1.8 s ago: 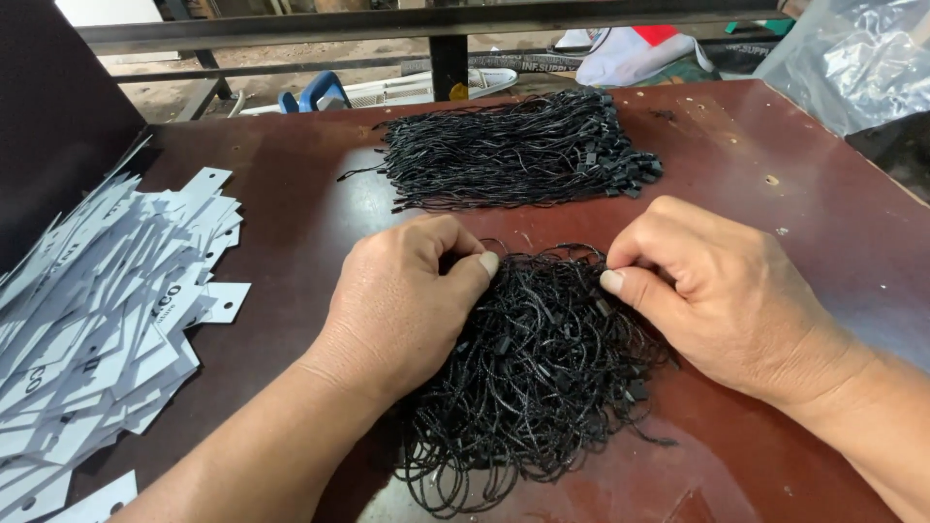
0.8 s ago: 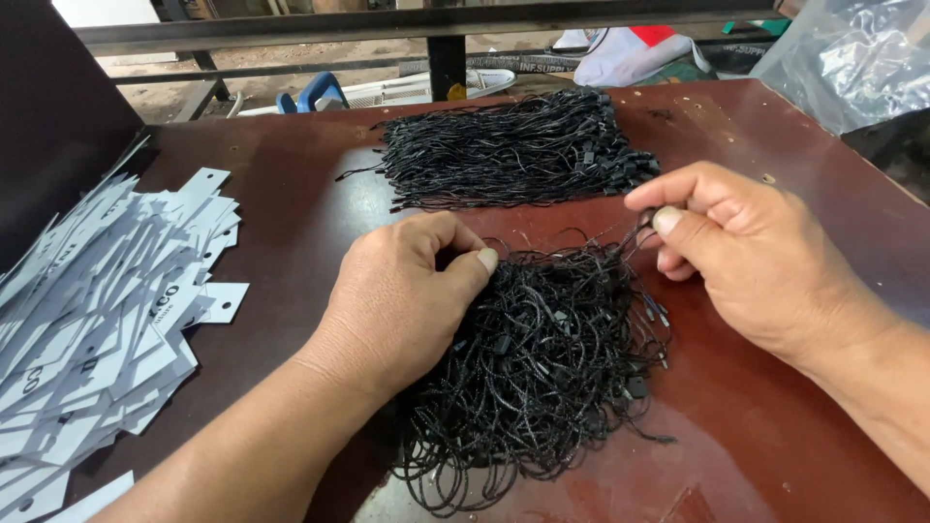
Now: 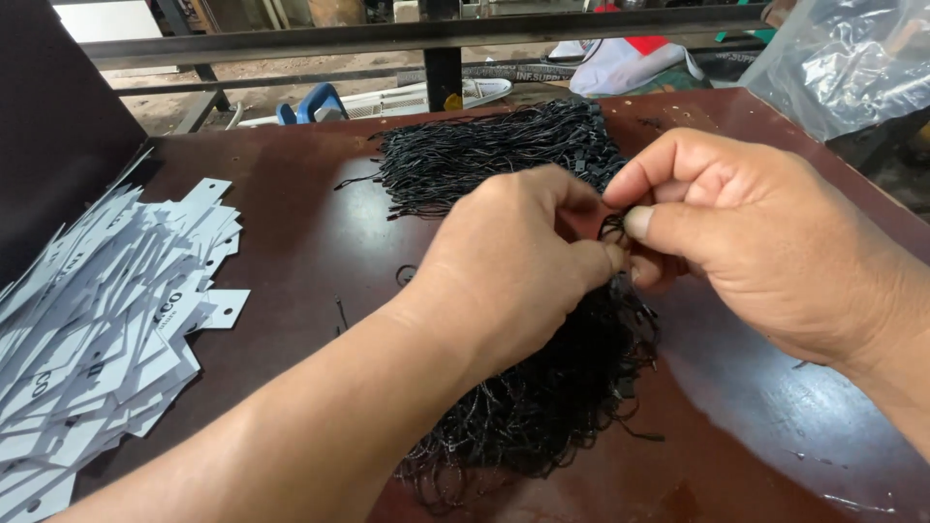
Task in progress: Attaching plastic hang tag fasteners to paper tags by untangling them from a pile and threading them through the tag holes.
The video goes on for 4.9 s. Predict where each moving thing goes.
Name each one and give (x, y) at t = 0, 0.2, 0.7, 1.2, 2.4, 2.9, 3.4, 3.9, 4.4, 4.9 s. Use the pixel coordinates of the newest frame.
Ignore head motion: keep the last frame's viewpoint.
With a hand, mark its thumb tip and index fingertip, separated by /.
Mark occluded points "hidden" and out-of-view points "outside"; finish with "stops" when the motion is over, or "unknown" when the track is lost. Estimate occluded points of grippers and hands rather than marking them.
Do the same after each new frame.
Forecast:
black string tag fastener: (615, 228) (610, 226) (585, 239) (638, 157) (518, 218) (520, 215) (529, 213) (529, 213) hidden hidden
black string tag fastener: hidden hidden hidden hidden hidden hidden hidden hidden (545, 259) (587, 230)
left hand: (622, 250)/(602, 229) (592, 244)/(569, 269) (529, 254)/(539, 280) (609, 234)/(577, 266) (397, 217)/(408, 227) (417, 207)/(406, 219) (414, 178)/(405, 199) (470, 249)/(486, 259) (503, 265)/(501, 264) (502, 259)/(503, 260)
right hand: (628, 222)/(612, 206) (638, 214)/(609, 210) (639, 220)/(623, 210) (671, 97)/(688, 97) (626, 207)/(622, 218) (625, 196)/(622, 208) (612, 237)/(598, 235) (623, 256)/(610, 245) (565, 273)/(548, 267) (615, 216)/(623, 225)

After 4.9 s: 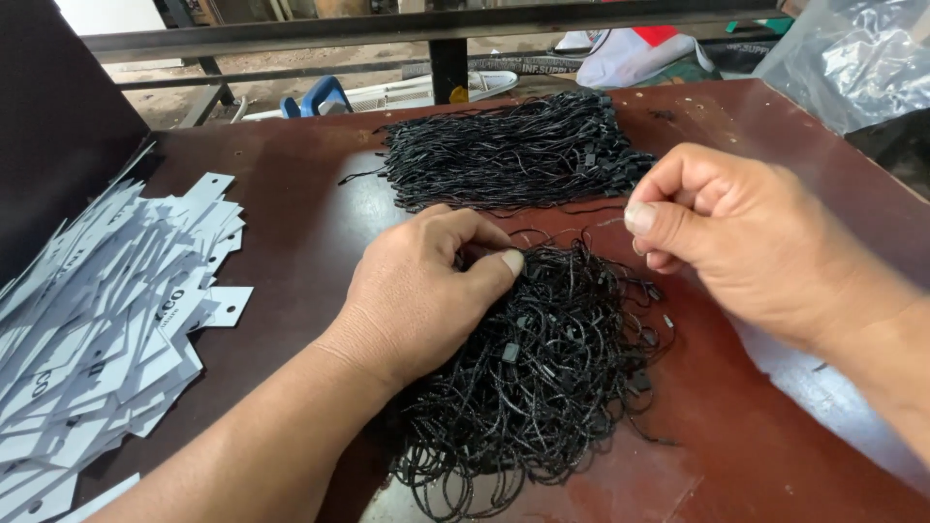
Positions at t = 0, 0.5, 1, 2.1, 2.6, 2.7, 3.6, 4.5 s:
black string tag fastener: (599, 227) (615, 202) (617, 185) (594, 194) (606, 187) (558, 176) (540, 221) (537, 213)
left hand: (511, 257)/(511, 258) (616, 235)/(577, 257) (526, 169)/(533, 177) (576, 209)/(518, 131) (501, 182)/(513, 213) (442, 157)/(459, 188) (425, 221)/(428, 232) (428, 221)/(437, 232)
right hand: (627, 212)/(636, 222) (637, 172)/(622, 160) (690, 184)/(679, 189) (679, 179)/(668, 170) (721, 165)/(713, 157) (684, 188)/(671, 184) (663, 215)/(650, 225) (661, 221)/(637, 210)

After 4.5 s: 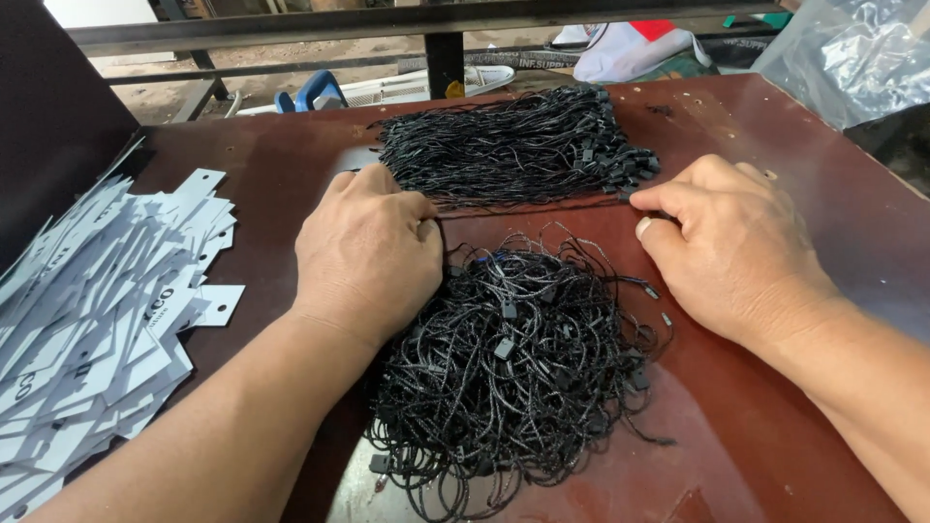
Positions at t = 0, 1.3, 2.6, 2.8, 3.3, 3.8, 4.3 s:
black string tag fastener: hidden hidden (455, 273) (435, 234) (541, 222) (613, 174) (593, 191)
left hand: (424, 217)/(433, 228) (397, 206)/(412, 224) (444, 250)/(441, 265) (444, 181)/(437, 214) (546, 193)/(506, 199) (556, 209)/(542, 224) (558, 155)/(529, 190)
right hand: (660, 217)/(635, 206) (597, 323)/(616, 317) (628, 249)/(618, 249) (662, 211)/(654, 194) (530, 237)/(529, 234) (686, 136)/(684, 138) (673, 187)/(665, 202)

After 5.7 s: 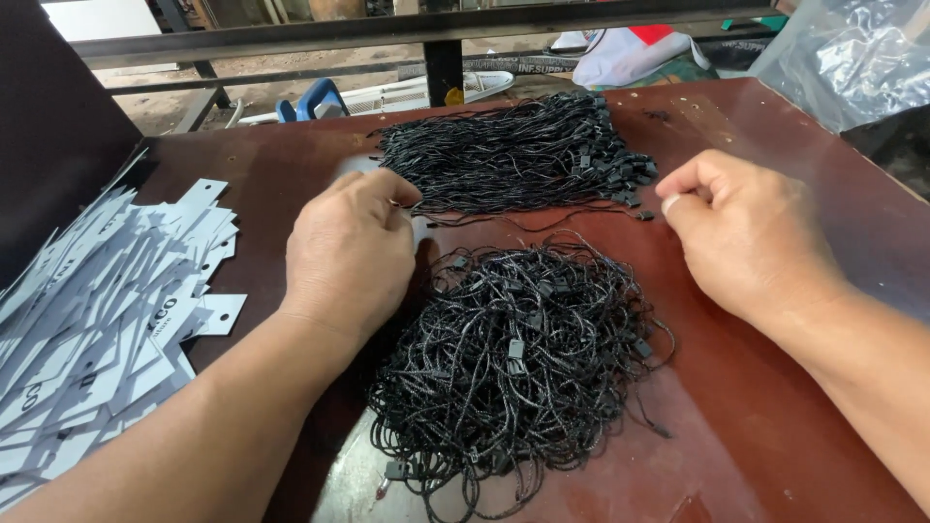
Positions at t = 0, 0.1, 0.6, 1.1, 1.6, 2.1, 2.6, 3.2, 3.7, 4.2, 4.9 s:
black string tag fastener: (538, 227) (538, 227) (532, 222) (525, 215) (525, 213) hidden hidden hidden hidden hidden hidden
left hand: (391, 215)/(417, 206) (426, 219)/(442, 211) (435, 225)/(440, 236) (441, 227)/(439, 230) (444, 227)/(439, 230) (443, 227)/(436, 232) (466, 219)/(446, 222) (456, 223)/(452, 199) (459, 219)/(414, 280) (448, 215)/(449, 211) (431, 199)/(420, 244)
right hand: (684, 197)/(661, 202) (681, 215)/(655, 208) (656, 225)/(630, 208) (612, 234)/(610, 199) (622, 240)/(619, 209) (631, 234)/(629, 208) (624, 236)/(620, 206) (622, 231)/(609, 197) (619, 237)/(610, 231) (641, 229)/(623, 213) (624, 251)/(621, 265)

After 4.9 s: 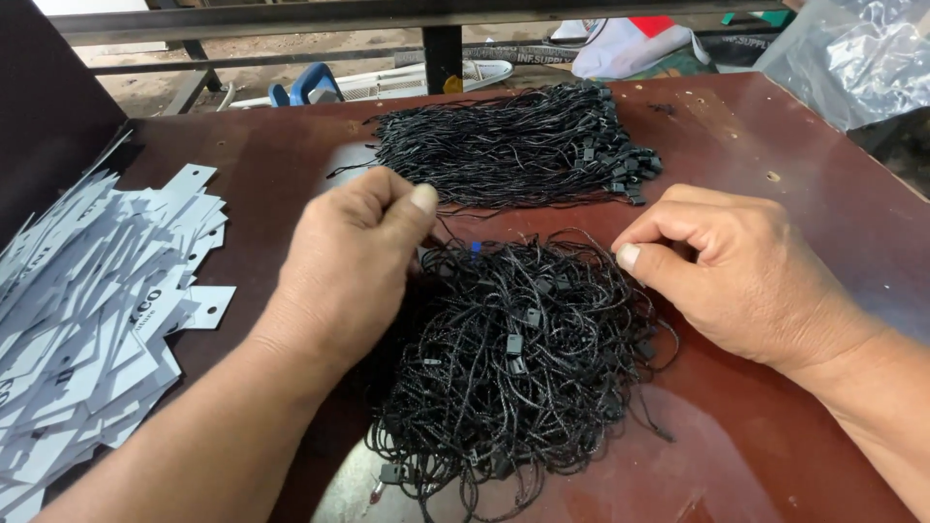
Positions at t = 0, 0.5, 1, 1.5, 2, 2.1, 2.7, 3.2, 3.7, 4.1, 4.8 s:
black string tag fastener: (443, 232) (367, 247) (434, 240) (539, 229) (579, 195) (571, 195) (527, 199) (528, 213) (527, 221) (528, 219) (538, 209)
left hand: (431, 191)/(419, 238) (361, 236)/(389, 233) (448, 201)/(446, 231) (542, 210)/(526, 229) (517, 227)/(517, 253) (495, 213)/(487, 237) (392, 202)/(388, 224) (399, 212)/(411, 221) (393, 202)/(406, 200) (428, 218)/(449, 218) (492, 215)/(492, 224)
right hand: (629, 249)/(625, 263) (633, 244)/(631, 262) (627, 214)/(609, 202) (535, 243)/(548, 222) (645, 137)/(650, 148) (650, 172)/(654, 171) (672, 192)/(658, 195) (650, 205)/(644, 212) (674, 204)/(659, 202) (656, 219)/(624, 215) (623, 214)/(590, 203)

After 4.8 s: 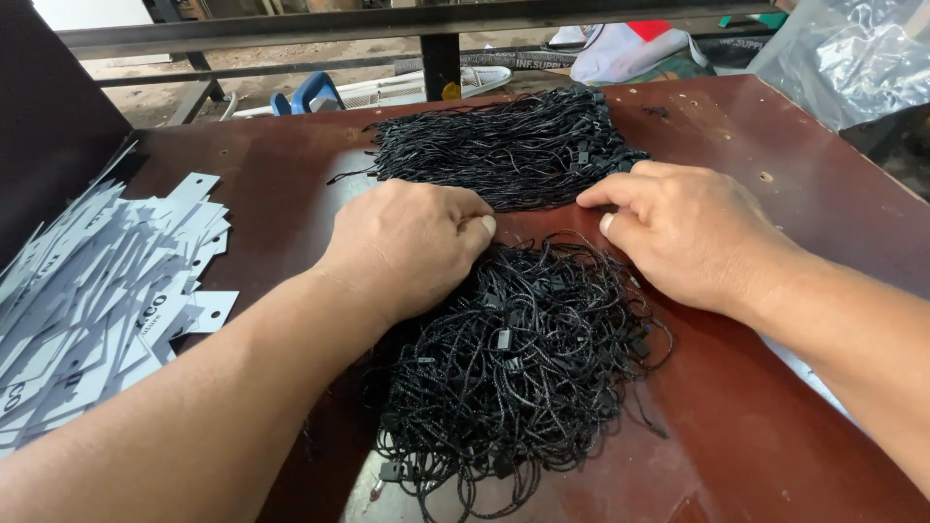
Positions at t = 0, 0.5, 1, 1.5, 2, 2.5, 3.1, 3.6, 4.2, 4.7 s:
black string tag fastener: hidden hidden hidden hidden (612, 302) (634, 308) (630, 241) (639, 189) (574, 198) (622, 194)
left hand: (485, 216)/(486, 225) (477, 222)/(479, 240) (481, 210)/(473, 240) (445, 243)/(457, 243) (475, 238)/(464, 256) (481, 265)/(467, 268) (542, 212)/(534, 175) (673, 219)/(638, 207) (558, 212)/(543, 252) (608, 255)/(587, 276)
right hand: (614, 213)/(583, 203) (660, 208)/(630, 212) (617, 251)/(598, 246) (630, 268)/(634, 275) (610, 316)/(619, 300) (653, 310)/(654, 316) (652, 228)/(633, 217) (646, 164)/(643, 138) (623, 205)/(596, 185) (661, 101)/(660, 121)

